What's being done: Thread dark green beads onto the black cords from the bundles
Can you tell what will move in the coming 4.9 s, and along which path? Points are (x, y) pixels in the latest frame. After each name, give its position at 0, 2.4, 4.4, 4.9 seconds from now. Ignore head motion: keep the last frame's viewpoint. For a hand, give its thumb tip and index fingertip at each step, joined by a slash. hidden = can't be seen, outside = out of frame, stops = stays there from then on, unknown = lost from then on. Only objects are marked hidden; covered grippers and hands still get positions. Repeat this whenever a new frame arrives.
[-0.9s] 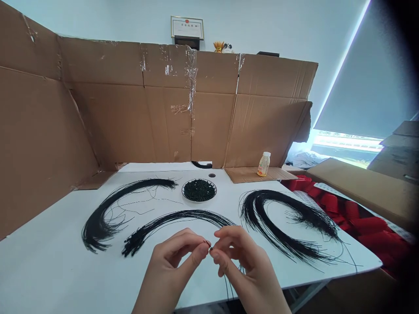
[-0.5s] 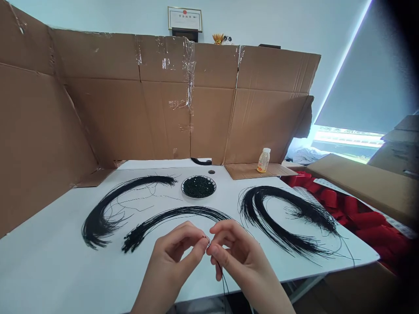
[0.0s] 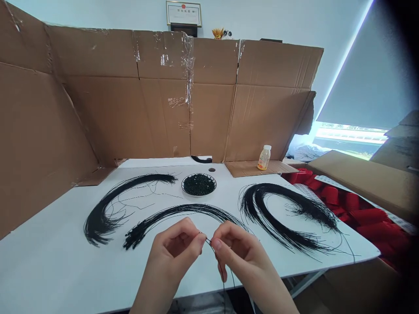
black cord: (220, 265) hidden hidden (316, 237)
left hand: (204, 233)/(197, 253) (197, 182)/(195, 179) (188, 250)/(194, 251) (184, 248)/(192, 244)

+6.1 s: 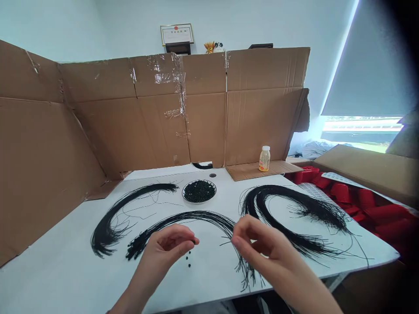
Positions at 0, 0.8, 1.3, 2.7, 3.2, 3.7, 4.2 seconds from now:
black cord: (227, 242) (213, 242) (215, 242) (212, 249) stops
dark green bead: (195, 242) (202, 235) (203, 240) (205, 242) (204, 247) stops
left hand: (195, 240)/(192, 241) (204, 235)/(200, 231) (211, 239)/(202, 235) (209, 241)/(203, 239) stops
right hand: (232, 235)/(242, 252) (216, 246)/(221, 259) (218, 250)/(221, 261) (215, 258)/(223, 267) (212, 258)/(222, 265) stops

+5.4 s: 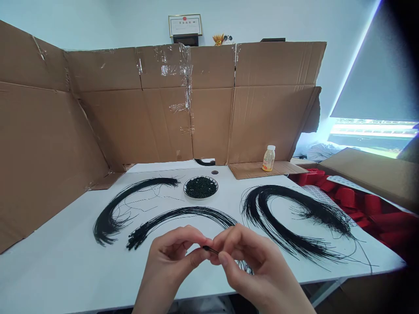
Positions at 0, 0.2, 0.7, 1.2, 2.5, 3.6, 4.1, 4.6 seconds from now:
black cord: (215, 252) (214, 252) (214, 252) (214, 252) (215, 256) (230, 277) (208, 244) (209, 248)
left hand: (212, 247)/(207, 246) (211, 246)/(205, 245) (215, 247)/(206, 245) (212, 247)/(207, 244) (214, 247)/(208, 245) (212, 244)/(201, 233) (198, 232)/(196, 224) (203, 242)/(194, 223)
right hand: (216, 266)/(226, 266) (215, 266)/(226, 265) (215, 266)/(226, 265) (218, 266)/(226, 266) (220, 270)/(227, 270) (208, 245)/(216, 258) (208, 254)/(220, 260) (209, 261)/(224, 265)

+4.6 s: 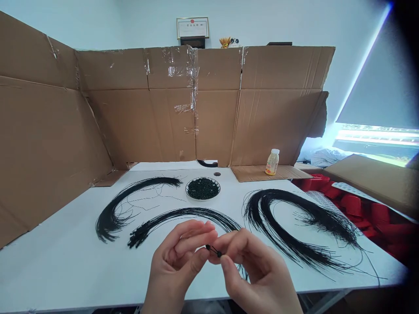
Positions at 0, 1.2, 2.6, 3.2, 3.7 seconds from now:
black cord: (214, 250) (220, 257) (220, 256) (220, 256) (220, 262)
dark green bead: (219, 254) (217, 256) (216, 257) (216, 257) (216, 262)
dark green bead: (208, 247) hidden (208, 251) (207, 254) (208, 257)
left hand: (208, 243)/(199, 224) (211, 243)/(202, 230) (214, 248)/(206, 251) (213, 253)/(206, 255) (213, 257)/(207, 257)
right hand: (214, 263)/(230, 269) (213, 266)/(226, 269) (215, 268)/(229, 273) (213, 270)/(227, 269) (218, 276)/(226, 273)

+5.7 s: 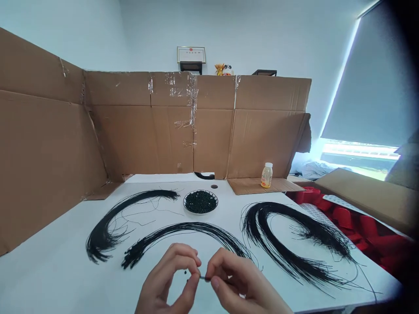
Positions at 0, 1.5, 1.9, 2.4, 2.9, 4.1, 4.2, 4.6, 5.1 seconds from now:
black cord: (204, 278) (218, 252) (228, 293) (233, 301) (237, 284) (231, 302) (231, 302) (212, 266) (235, 283)
dark green bead: (208, 279) hidden hidden hidden (232, 277) hidden hidden hidden hidden
dark green bead: hidden hidden (206, 249) (207, 256) (210, 259) (210, 263) (209, 263) (216, 266) (214, 270)
left hand: (196, 264)/(196, 278) (189, 277)/(195, 283) (206, 245)/(205, 250) (213, 252)/(208, 256) (215, 256)/(208, 261) (217, 261)/(210, 264) (216, 261)/(209, 261) (210, 257)/(199, 251) (213, 266)/(199, 255)
right hand: (204, 284)/(212, 282) (219, 248)/(227, 262) (216, 249)/(216, 262) (216, 258)/(224, 273) (214, 268)/(223, 278) (212, 266)/(217, 281) (212, 263)/(217, 279) (214, 265)/(227, 284) (209, 279)/(226, 287)

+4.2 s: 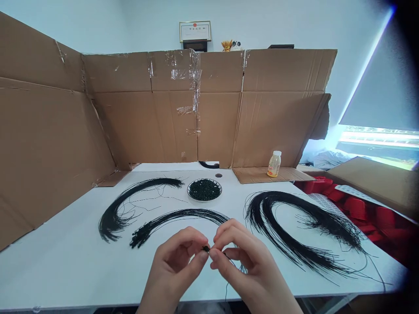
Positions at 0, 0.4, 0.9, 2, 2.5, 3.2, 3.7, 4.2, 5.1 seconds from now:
black cord: (227, 286) (209, 251) (231, 269) (234, 272) (235, 273) (233, 274) (228, 291) (228, 284) (233, 273)
dark green bead: (207, 249) (213, 252) (211, 256) (212, 253) (212, 256) (212, 257) (211, 255) (212, 249) (213, 256)
dark green bead: hidden (203, 247) (202, 253) (206, 250) (208, 254) (208, 255) (207, 254) (208, 249) (206, 253)
left hand: (213, 246)/(207, 246) (207, 243)/(198, 236) (210, 252)/(197, 240) (200, 248)/(196, 237) (203, 251)/(198, 237) (202, 249)/(198, 235) (204, 248)/(198, 235) (203, 246)/(200, 236) (203, 248)/(199, 246)
right hand: (209, 249)/(214, 263) (210, 251)/(224, 269) (205, 263)/(222, 272) (218, 262)/(224, 275) (222, 264)/(226, 276) (223, 265)/(223, 277) (221, 261)/(221, 276) (220, 250)/(219, 266) (222, 264)/(226, 278)

